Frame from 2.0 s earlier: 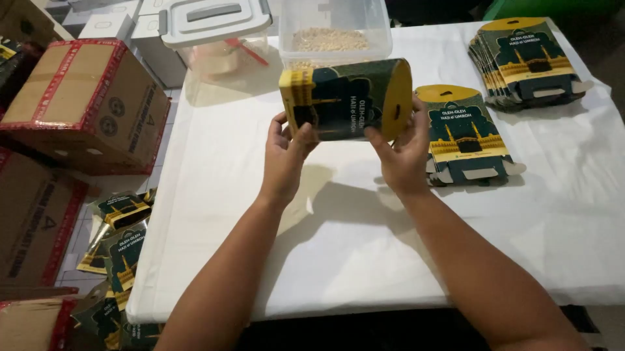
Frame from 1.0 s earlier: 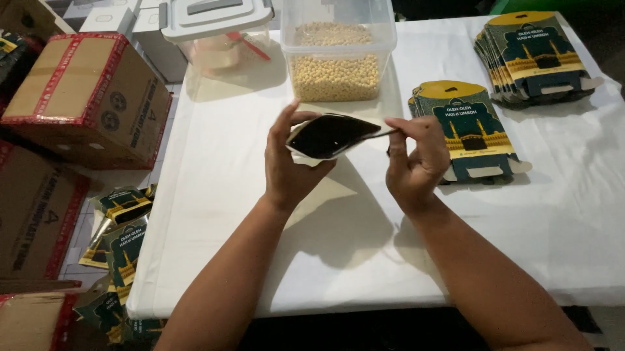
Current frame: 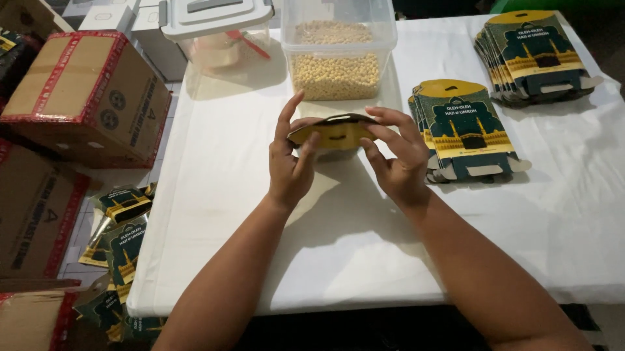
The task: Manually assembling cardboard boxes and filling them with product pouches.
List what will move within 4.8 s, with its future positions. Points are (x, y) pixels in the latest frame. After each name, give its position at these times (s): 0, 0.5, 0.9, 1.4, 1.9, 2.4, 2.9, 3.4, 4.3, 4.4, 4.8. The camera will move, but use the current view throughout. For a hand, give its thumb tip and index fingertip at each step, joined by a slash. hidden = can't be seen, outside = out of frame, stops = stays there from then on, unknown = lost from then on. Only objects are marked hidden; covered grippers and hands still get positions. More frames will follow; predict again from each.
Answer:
green and gold printed carton: (334, 136) (332, 133) (332, 133) (334, 136) (339, 145) (341, 138) (332, 115) (331, 115) (91, 227) (117, 232) hidden
left hand: (312, 133)/(294, 92) (307, 135)/(300, 96) (301, 133)/(304, 98) (311, 142)/(298, 133) (336, 148)/(314, 151) (323, 142)/(313, 143) (315, 137)/(287, 88) (315, 134)/(294, 94) (79, 250)/(49, 236) (127, 246)/(95, 230) (140, 234)/(134, 220)
right hand: (361, 137)/(360, 126) (350, 143)/(359, 121) (349, 142)/(361, 118) (351, 146)/(366, 127) (323, 162)/(324, 131) (368, 138)/(365, 118) (362, 127)/(360, 115) (362, 128)/(357, 132) (334, 172)/(333, 162) (337, 172)/(334, 160) (340, 171)/(340, 158)

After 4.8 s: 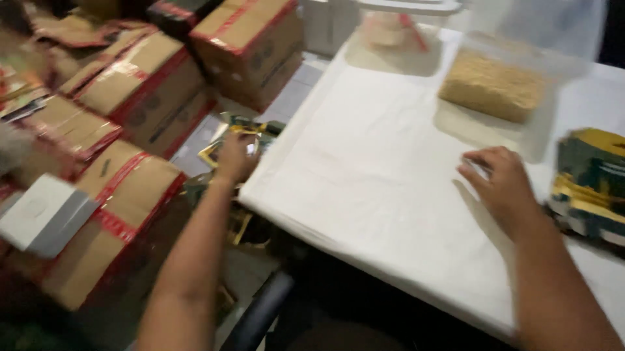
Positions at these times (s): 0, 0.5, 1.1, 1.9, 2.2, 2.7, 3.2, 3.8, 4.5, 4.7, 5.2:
green and gold printed carton: (598, 180) (598, 180) outside (478, 115) (488, 112) (484, 109) (497, 123) (482, 132) (485, 119) (487, 119) (490, 122)
left hand: (257, 151)/(257, 138) (429, 123)/(446, 96) (461, 163)/(468, 154) (455, 115)/(461, 112) (463, 124)/(467, 102) (484, 159)/(463, 80) (482, 164)/(476, 94) (469, 133)/(479, 122) (469, 120)/(496, 111) (479, 158)/(501, 128) (480, 151)/(489, 134)
right hand: (459, 169)/(463, 159) (552, 147)/(555, 150) outside (554, 127)/(563, 110) (524, 133)/(536, 109) (508, 163)/(518, 106) (520, 139)/(570, 108) (501, 141)/(494, 127) (484, 161)/(530, 140) (483, 162)/(502, 139) (488, 148)/(503, 146)

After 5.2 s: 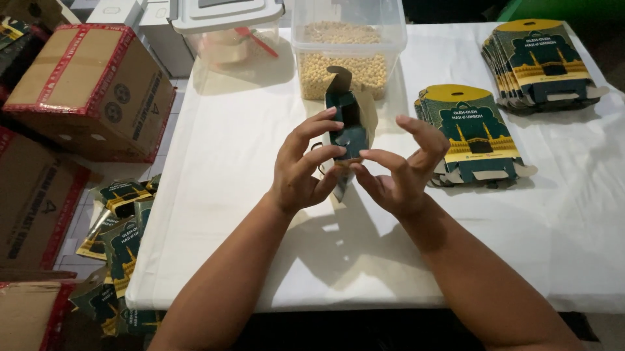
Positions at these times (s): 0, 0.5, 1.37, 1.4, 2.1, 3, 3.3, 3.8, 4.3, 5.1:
green and gold printed carton: (347, 129) (347, 129) (373, 119) (373, 119) (351, 120) (338, 115) (340, 117) (353, 132) (359, 134) (358, 134)
left hand: (345, 168)/(345, 149) (345, 167)/(344, 155) (354, 158)/(361, 136) (354, 158)/(361, 137) (347, 155)/(344, 140) (349, 151)/(323, 129) (331, 139)/(309, 118) (335, 149)/(329, 133) (352, 157)/(347, 134) (351, 152)/(347, 136)
right hand: (353, 159)/(365, 152) (352, 165)/(357, 154) (371, 139)/(371, 136) (369, 145)/(367, 139) (365, 151)/(382, 145) (351, 178)/(348, 134) (367, 176)/(368, 133) (367, 143)/(374, 133) (352, 141)/(362, 143) (358, 137)/(359, 136)

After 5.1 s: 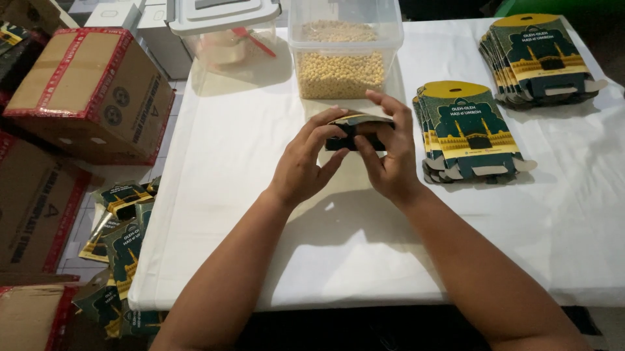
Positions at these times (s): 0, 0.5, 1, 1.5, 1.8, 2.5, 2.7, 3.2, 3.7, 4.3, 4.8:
green and gold printed carton: (355, 132) (337, 136) (334, 130) (335, 118) (331, 122) (355, 137) (354, 133) (351, 130) (349, 127) (339, 135) (346, 140)
left hand: (349, 149)/(345, 134) (341, 145)/(341, 135) (342, 145)/(336, 140) (326, 132)/(311, 113) (318, 131)/(288, 107) (358, 174)/(351, 146) (354, 171)/(349, 143) (355, 165)/(343, 139) (362, 164)/(347, 130) (330, 150)/(321, 108) (354, 167)/(335, 133)
right hand: (356, 135)/(357, 134) (352, 146)/(346, 127) (349, 145)/(349, 122) (363, 131)/(366, 109) (343, 157)/(364, 118) (361, 164)/(383, 103) (348, 149)/(376, 99) (358, 141)/(371, 102) (358, 143)/(372, 100) (350, 157)/(378, 108) (350, 165)/(364, 131)

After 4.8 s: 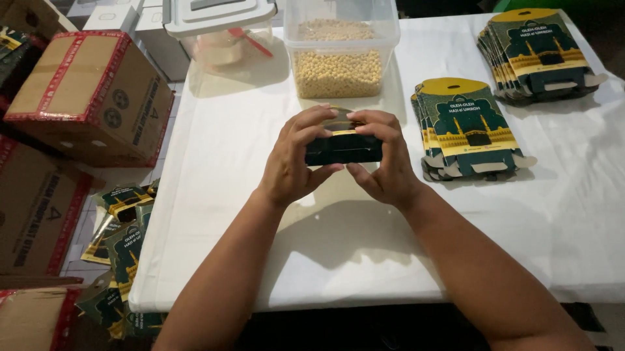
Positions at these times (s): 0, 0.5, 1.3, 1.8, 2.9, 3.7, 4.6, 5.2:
green and gold printed carton: (342, 139) (345, 118) (324, 126) (337, 135) (324, 136) (326, 139) (329, 135) (322, 113)
left hand: (350, 166)/(330, 132) (329, 132)/(308, 99) (350, 167)/(294, 84) (330, 152)/(332, 99) (298, 132)/(295, 93) (314, 138)/(298, 134) (311, 130)/(303, 118) (309, 134)/(285, 91)
right hand: (346, 164)/(360, 130) (352, 131)/(401, 94) (360, 130)/(349, 111) (373, 131)/(371, 125) (345, 142)/(354, 123) (349, 139)/(358, 125) (352, 137)/(362, 102) (346, 127)/(347, 114)

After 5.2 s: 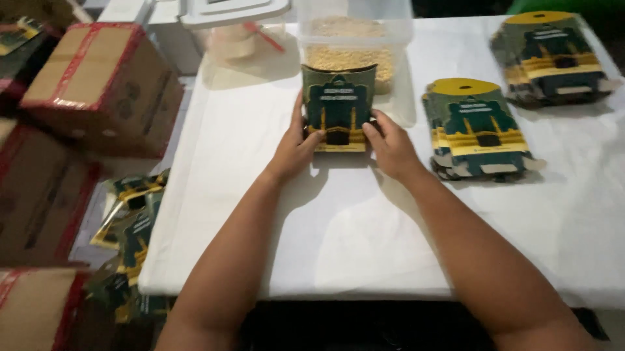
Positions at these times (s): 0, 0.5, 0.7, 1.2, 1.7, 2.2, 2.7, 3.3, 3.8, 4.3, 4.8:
green and gold printed carton: (338, 109) (137, 147) (117, 189) hidden hidden hidden hidden hidden hidden hidden hidden
green and gold printed carton: (478, 127) (478, 127) (478, 127) (478, 127) (478, 127) (476, 132) (443, 44) (337, 102) (339, 109) (359, 119) (355, 127)
left hand: (324, 129)/(302, 86) (108, 165)/(115, 160) (88, 211)/(82, 198) (155, 192)/(146, 177) (358, 151)/(362, 129) (364, 163)/(368, 145) (323, 109)/(354, 119) (321, 108)/(316, 92) (354, 140)/(307, 77) (360, 155)/(323, 121) (342, 139)/(348, 124)
right hand: (360, 125)/(362, 112) (346, 155)/(344, 146) (344, 161)/(341, 150) (353, 162)/(353, 150) (438, 132)/(470, 114) (451, 147)/(480, 112) (472, 68)/(478, 51) (367, 128)/(370, 100) (353, 147)/(371, 94) (378, 129)/(377, 112) (374, 136)/(363, 125)

